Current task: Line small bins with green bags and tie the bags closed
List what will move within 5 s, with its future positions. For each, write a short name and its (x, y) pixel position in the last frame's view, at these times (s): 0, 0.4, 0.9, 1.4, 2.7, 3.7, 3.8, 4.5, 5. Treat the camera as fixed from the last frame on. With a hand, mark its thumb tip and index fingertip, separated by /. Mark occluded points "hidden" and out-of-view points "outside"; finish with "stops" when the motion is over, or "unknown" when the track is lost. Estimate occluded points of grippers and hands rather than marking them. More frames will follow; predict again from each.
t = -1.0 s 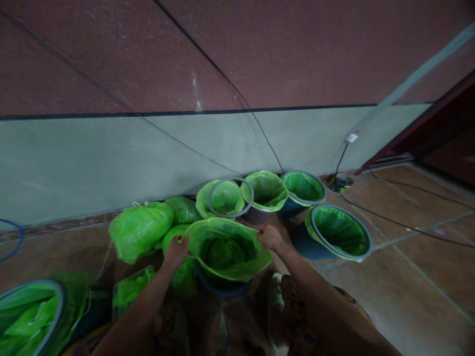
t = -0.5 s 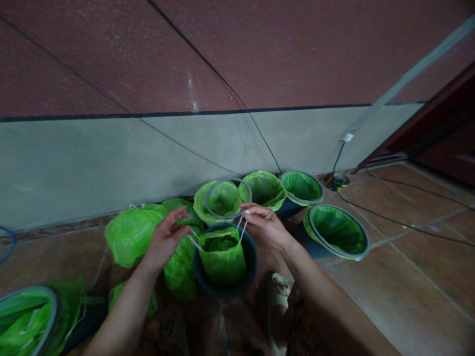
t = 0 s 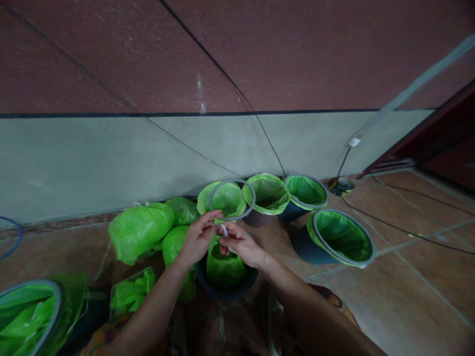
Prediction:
filled green drawstring bag: (225, 267) (233, 266) (235, 273) (228, 267) stops
left hand: (216, 227)/(222, 214) (233, 240)/(238, 244) (241, 257)/(242, 263) (232, 243)/(231, 253) (232, 238)/(236, 237) (223, 238)/(220, 249) (225, 238)/(224, 247) (239, 242)/(237, 250) (236, 245)/(232, 245)
right hand: (218, 242)/(221, 235) (241, 221)/(244, 222) (235, 229)/(232, 225) (235, 247)/(238, 255) (247, 223)/(243, 228) (243, 246)/(242, 252) (240, 246)/(242, 252) (234, 233)/(233, 243) (236, 253)/(239, 256)

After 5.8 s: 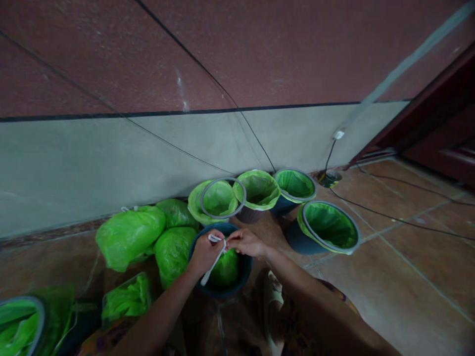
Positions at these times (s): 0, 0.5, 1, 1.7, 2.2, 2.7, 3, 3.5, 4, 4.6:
filled green drawstring bag: (224, 268) (225, 266) (221, 272) (220, 267) (216, 266) (215, 269) (214, 269) (162, 264) (122, 258) (126, 252)
left hand: (225, 242)/(224, 243) (216, 247)/(219, 249) (226, 255)/(223, 262) (229, 257)/(229, 237) unknown
right hand: (226, 246)/(226, 249) (240, 241)/(239, 242) (227, 252)/(223, 245) (229, 235)/(228, 243) (225, 256)/(220, 248) (224, 237)/(224, 228) (224, 257)/(218, 244) (178, 233)/(173, 230) (143, 258)/(138, 245) (140, 274)/(137, 269)

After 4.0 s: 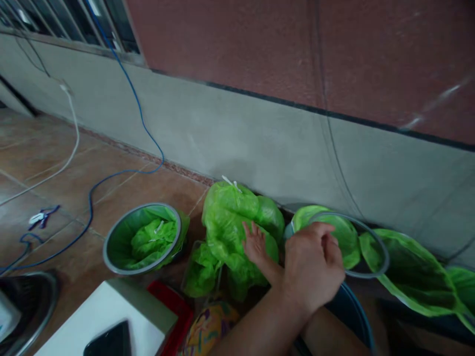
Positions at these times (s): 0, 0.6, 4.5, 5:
empty green bin bag: (203, 269) (203, 269) (337, 333) (344, 346)
left hand: (332, 240)/(338, 229) (347, 248)/(355, 240) (307, 280)/(296, 274) (286, 260)/(288, 261)
right hand: (244, 238)/(243, 223) (229, 245)/(227, 238) (346, 330)/(330, 316) unknown

